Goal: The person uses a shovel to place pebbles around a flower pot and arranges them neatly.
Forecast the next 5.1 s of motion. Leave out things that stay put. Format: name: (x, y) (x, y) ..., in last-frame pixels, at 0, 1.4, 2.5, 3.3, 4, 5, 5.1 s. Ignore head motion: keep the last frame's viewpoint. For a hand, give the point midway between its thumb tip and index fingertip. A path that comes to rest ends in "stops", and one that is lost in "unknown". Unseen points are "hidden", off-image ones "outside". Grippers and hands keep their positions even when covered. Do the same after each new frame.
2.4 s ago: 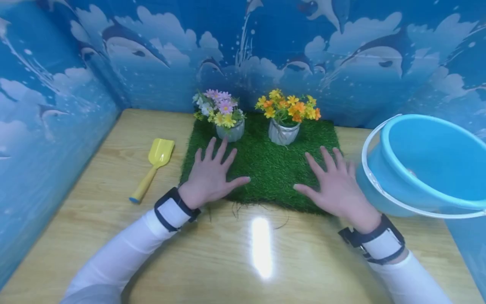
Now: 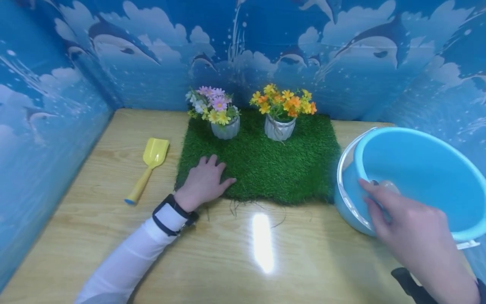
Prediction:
light blue plastic bucket: (410, 184) (333, 204) (265, 207) stops
yellow toy shovel: (150, 167) (150, 167) (150, 167) (150, 167) (164, 149) (170, 145) (173, 144)
left hand: (228, 173) (228, 173) (223, 166) (194, 145) (169, 144) (170, 117) (168, 114)
right hand: (363, 193) (301, 267) (266, 284) (266, 281) (267, 282) (267, 279) (266, 277)

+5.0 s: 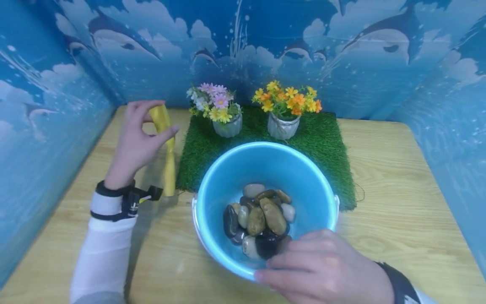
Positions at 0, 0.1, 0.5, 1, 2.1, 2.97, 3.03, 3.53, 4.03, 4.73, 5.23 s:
yellow toy shovel: (169, 144) (171, 142) (156, 127) (171, 146) (245, 213) (272, 202) (274, 200) (296, 174) (292, 173) (285, 171) (283, 176)
left hand: (169, 114) (166, 111) (121, 112) (110, 155) (194, 218) (209, 205) (209, 207) (207, 221) (209, 223) (210, 231) (210, 231)
right hand: (264, 287) (263, 285) (261, 281) (262, 263) (269, 231) (296, 219) (296, 217) (309, 205) unknown

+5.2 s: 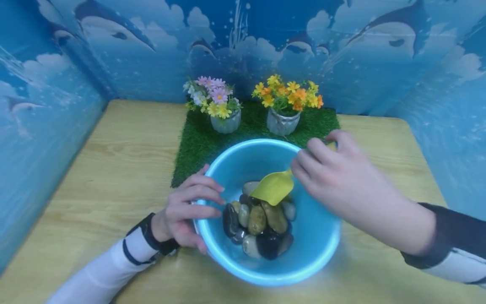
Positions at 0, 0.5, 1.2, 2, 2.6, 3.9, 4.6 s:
yellow toy shovel: (289, 176) (276, 183) (262, 212) (272, 208) (286, 187) (263, 134) (235, 136)
olive-brown oval pebble: (257, 220) (257, 220) (253, 249) (254, 248) (254, 217) (236, 135) (209, 128)
right hand: (307, 165) (290, 168) (275, 198) (281, 202) (296, 182) (276, 136) (246, 138)

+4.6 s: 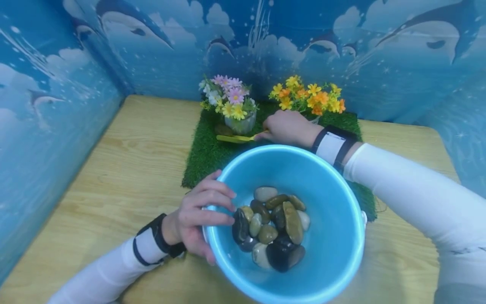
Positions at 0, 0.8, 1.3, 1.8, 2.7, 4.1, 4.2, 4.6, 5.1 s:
yellow toy shovel: (250, 139) (295, 127) (294, 165) (278, 188) (279, 203) (287, 215) (288, 212) (309, 181) (320, 129)
black triangular pebble: (279, 257) (279, 257) (279, 257) (279, 257) (279, 257) (255, 250) (255, 247) (270, 205) (281, 132)
right hand: (260, 141) (314, 131) (312, 157) (292, 175) (295, 188) (297, 206) (300, 203) (324, 174) (342, 126)

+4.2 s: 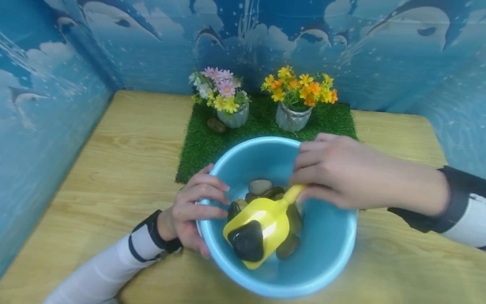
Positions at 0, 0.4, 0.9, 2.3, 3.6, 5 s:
yellow toy shovel: (281, 205) (301, 174) (312, 121) (257, 133) (268, 128) (268, 196)
black triangular pebble: (248, 241) (262, 199) (273, 125) (232, 131) (229, 138) (229, 138)
right hand: (292, 196) (316, 166) (334, 118) (267, 134) (288, 127) (284, 184)

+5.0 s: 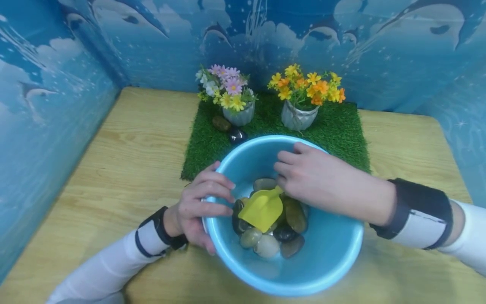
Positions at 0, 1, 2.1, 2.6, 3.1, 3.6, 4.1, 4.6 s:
yellow toy shovel: (273, 195) (286, 210) (304, 123) (287, 121) (284, 121) (296, 105) hidden hidden
small pale gray-green pebble: (250, 237) (262, 252) (273, 122) (265, 117) (257, 116) (258, 118) stops
right hand: (290, 183) (298, 204) (317, 122) (305, 126) (300, 125) (313, 107) unknown

